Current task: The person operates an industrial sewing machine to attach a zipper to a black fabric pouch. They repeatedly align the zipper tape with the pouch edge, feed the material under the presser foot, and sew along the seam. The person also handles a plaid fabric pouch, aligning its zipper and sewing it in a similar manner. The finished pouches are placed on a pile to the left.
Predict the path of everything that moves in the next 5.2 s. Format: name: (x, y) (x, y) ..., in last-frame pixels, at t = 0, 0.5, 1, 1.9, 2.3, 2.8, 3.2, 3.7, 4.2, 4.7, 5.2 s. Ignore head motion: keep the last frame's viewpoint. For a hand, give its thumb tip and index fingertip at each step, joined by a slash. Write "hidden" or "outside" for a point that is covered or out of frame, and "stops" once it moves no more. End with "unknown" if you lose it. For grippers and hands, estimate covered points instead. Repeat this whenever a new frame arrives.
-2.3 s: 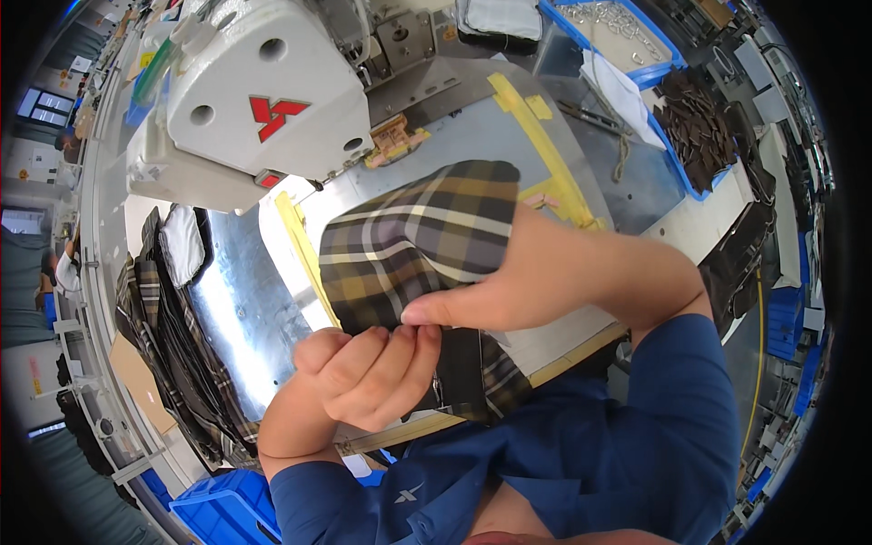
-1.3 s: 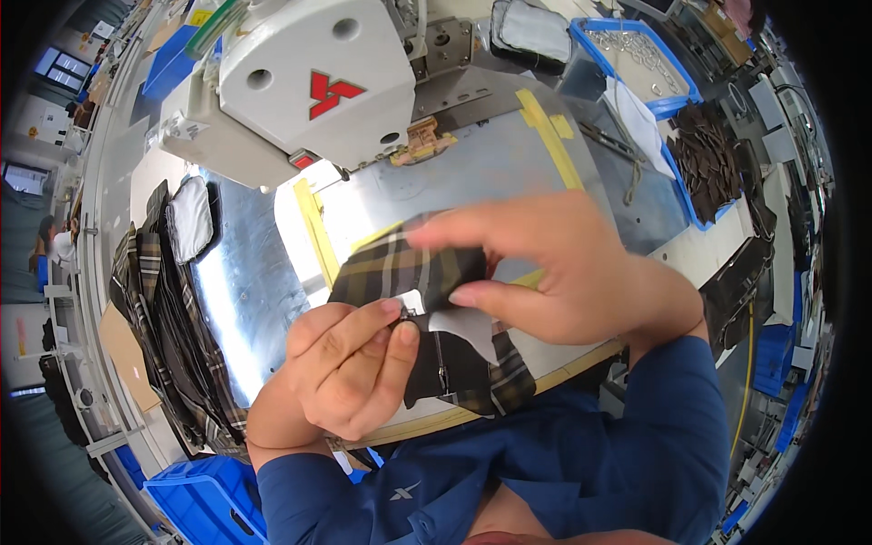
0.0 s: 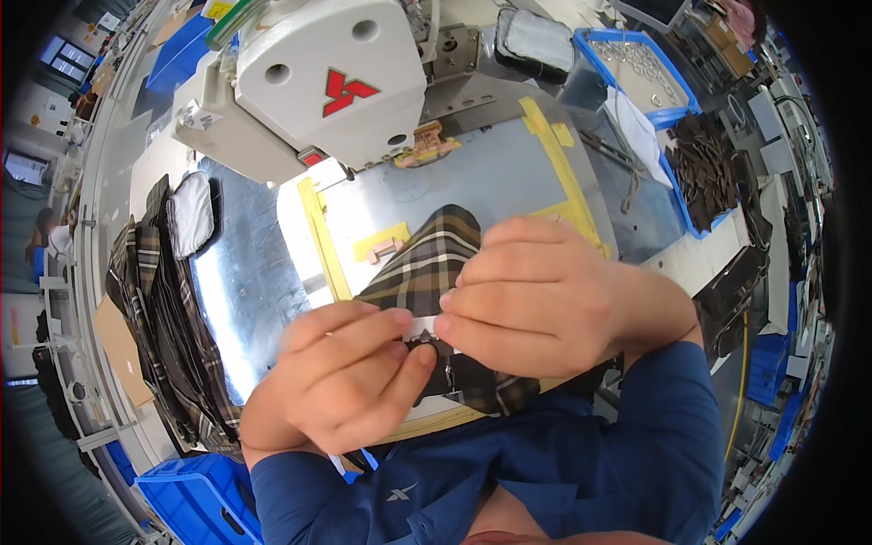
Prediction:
black and plaid zippered fabric panel: (433, 300) (423, 314) (416, 322) (417, 323) (417, 330) (418, 318) (420, 315) (430, 321) (438, 310) (442, 329) (476, 273)
left hand: (415, 355)/(411, 358) (391, 370)/(391, 354) (346, 372)/(344, 314) (400, 385)/(393, 369) (400, 374)/(402, 365) (411, 367)/(413, 366) (414, 372)/(410, 376) (429, 377)/(415, 377) (429, 380)/(433, 355) (421, 251)/(411, 245) (467, 267)/(439, 187)
right hand: (468, 333)/(458, 319) (471, 356)/(470, 343) (468, 349)/(475, 341) (468, 361)/(467, 361) (469, 364)/(470, 359) (466, 370)/(465, 371) (471, 377)/(470, 367) (473, 375)/(468, 363) (469, 364)/(464, 357) (440, 261)/(437, 238) (448, 173)/(461, 162)

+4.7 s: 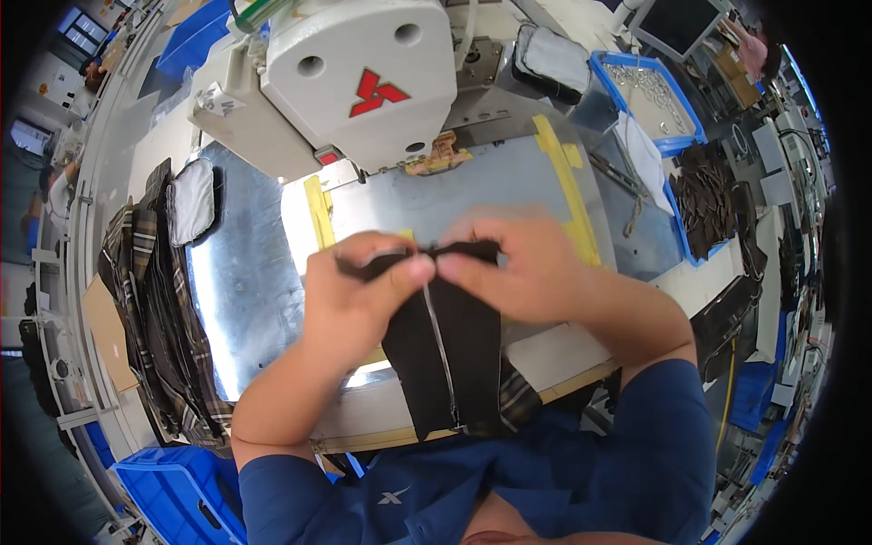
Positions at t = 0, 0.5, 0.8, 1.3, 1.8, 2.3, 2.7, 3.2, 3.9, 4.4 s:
black and plaid zippered fabric panel: (443, 341) (476, 286) (471, 279) (469, 272) (471, 275) (471, 279) (470, 283) (472, 288) (469, 289) (467, 280)
left hand: (427, 262)/(416, 255) (467, 279)/(445, 198) (467, 285)/(443, 199) (467, 287)/(441, 201) (462, 292)/(442, 201) (461, 286)/(442, 199) (458, 291)/(442, 201) (448, 280)/(438, 196) (440, 273)/(435, 195) (456, 280)/(447, 207)
right hand: (446, 274)/(443, 250) (454, 184)/(467, 175) (458, 184)/(476, 184) (464, 181)/(475, 170) (459, 252)/(455, 208) (457, 250)/(455, 202) (457, 251)/(454, 203) (652, 150)/(657, 145) (693, 214)/(689, 198) (587, 141)/(583, 132)

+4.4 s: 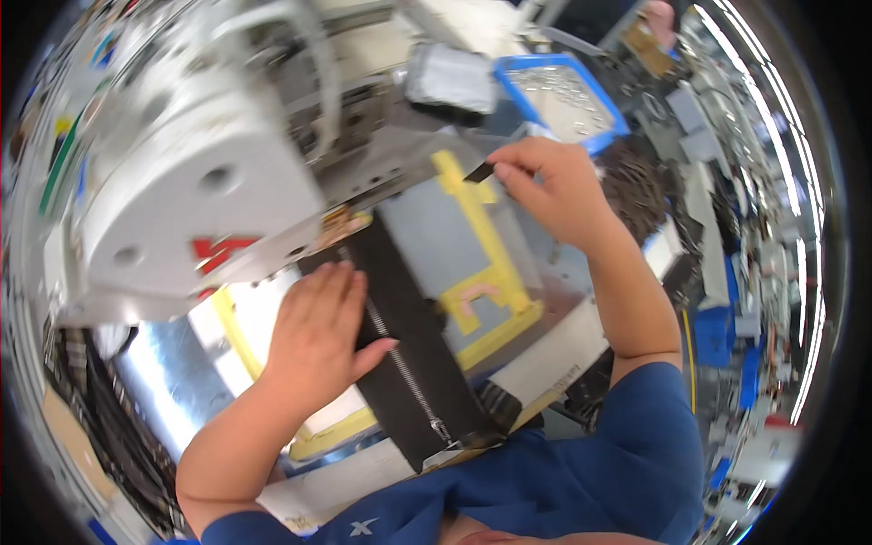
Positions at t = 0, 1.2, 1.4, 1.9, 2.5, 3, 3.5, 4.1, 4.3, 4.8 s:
black and plaid zippered fabric panel: (395, 347) (404, 351) (404, 352) (400, 348) (399, 346) (402, 351) (380, 359) (373, 360) stops
small dark brown tab: (480, 172) (348, 249) (352, 250) (342, 251) hidden hidden hidden hidden hidden hidden
left hand: (384, 346)/(359, 276) (405, 358)/(380, 294) (405, 359)/(380, 295) (399, 356)/(373, 293) (384, 347)/(349, 275) (387, 346)/(348, 272) (374, 347)/(323, 276) (370, 349)/(319, 278) stops
right hand: (505, 174)/(500, 163) (384, 278)/(375, 263) (379, 271)/(376, 260) (378, 275)/(362, 260) (383, 284)/(375, 270) (388, 276)/(373, 263) (364, 276)/(355, 264) (364, 275)/(357, 271) (369, 276)/(349, 267) (366, 283)/(343, 268)

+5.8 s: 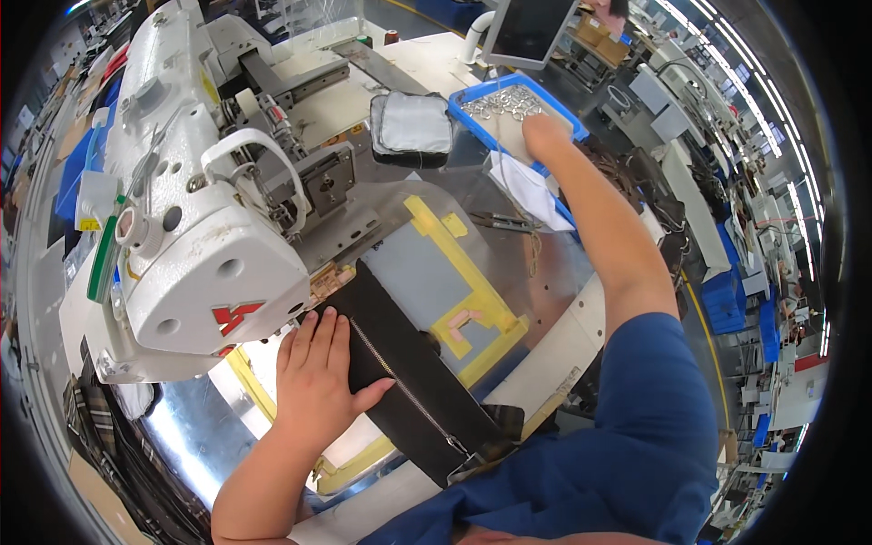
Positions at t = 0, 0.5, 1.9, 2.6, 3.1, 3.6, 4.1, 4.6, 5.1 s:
black and plaid zippered fabric panel: (399, 377) (399, 376) (401, 381) (398, 376) (395, 381) (379, 391) (379, 389) (383, 397) (383, 398)
small metal D-ring: (475, 184) (360, 255) (323, 300) hidden hidden hidden hidden hidden hidden
left hand: (386, 381)/(340, 321) (388, 385)/(355, 332) (391, 383)/(346, 316) (379, 379)/(341, 315) (371, 375)/(330, 314) (357, 373)/(319, 325) (360, 375)/(319, 325) (367, 376)/(317, 320) (397, 402)/(316, 326)
right hand: (534, 134)/(534, 134) (394, 245)/(379, 237) (359, 298)/(351, 290) (370, 308)/(354, 296) (361, 310)/(345, 298) (352, 319)/(344, 308) (356, 327)/(341, 312) (359, 340)/(331, 307) (363, 371)/(334, 313)

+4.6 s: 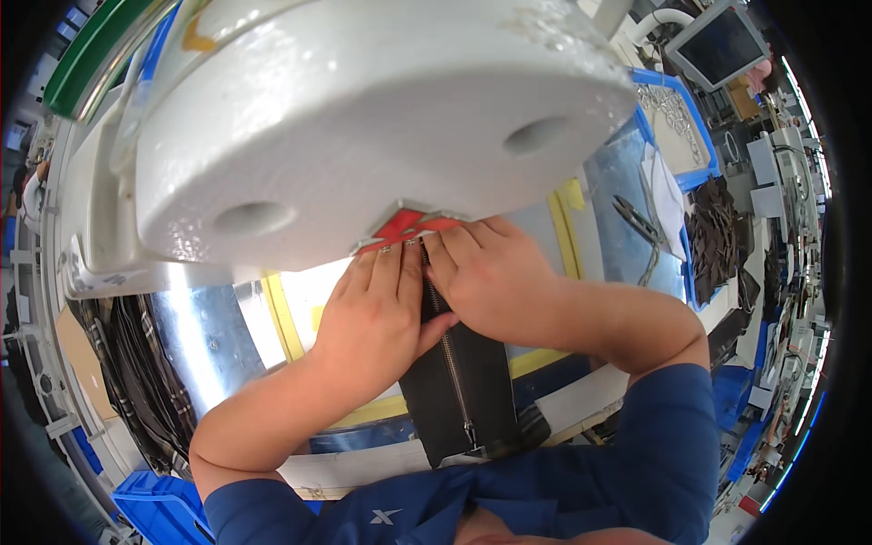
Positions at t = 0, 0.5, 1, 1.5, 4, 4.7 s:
black and plaid zippered fabric panel: (452, 354) (452, 356) (455, 359) (455, 355) (452, 356) (466, 405)
white-lined pouch end piece: (152, 272) (152, 272) (152, 272) (152, 272) (136, 259) (461, 346)
left hand: (440, 322)/(413, 240) (460, 362)/(409, 246) (460, 352)/(403, 235) (461, 357)/(403, 233) (164, 270)/(166, 286) (399, 297)/(388, 270)
right hand: (449, 280)/(434, 231) (438, 315)/(434, 239) (438, 299)/(431, 231) (432, 303)/(429, 224) (415, 303)/(415, 236) (452, 295)/(442, 261)

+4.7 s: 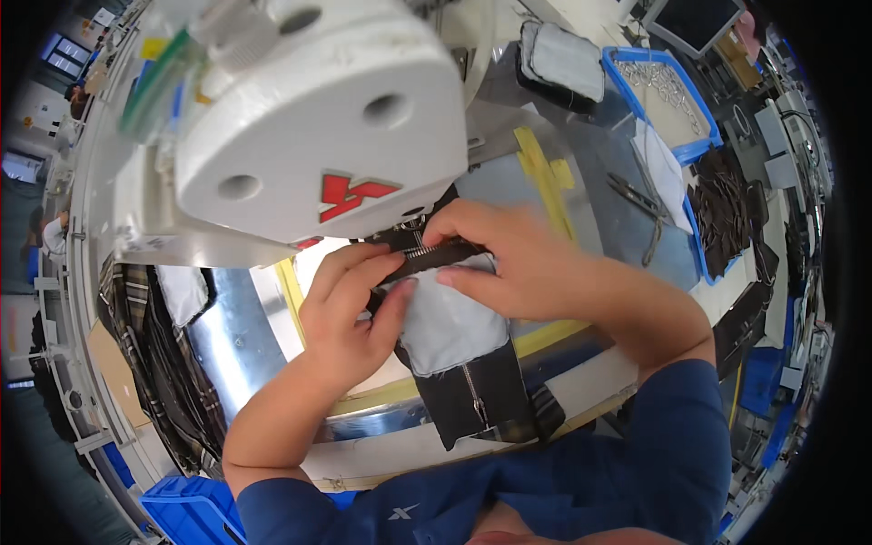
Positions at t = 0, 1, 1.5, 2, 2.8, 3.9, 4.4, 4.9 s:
white-lined pouch end piece: (447, 313) (439, 323) (439, 326) (441, 323) (441, 325) (427, 258) stops
left hand: (403, 282)/(388, 256) (410, 299)/(406, 281) (413, 296)/(412, 284) (413, 288)/(410, 275) (410, 283)/(408, 277) (364, 227)/(358, 208) (356, 224)/(346, 206) (362, 219)/(353, 199)
right hand: (450, 277)/(437, 245) (456, 280)/(444, 278) (439, 291)/(433, 276) (443, 278)/(443, 270) (440, 271)/(439, 266) (432, 209)/(438, 204) (415, 207)/(434, 203) (418, 206)/(433, 199)

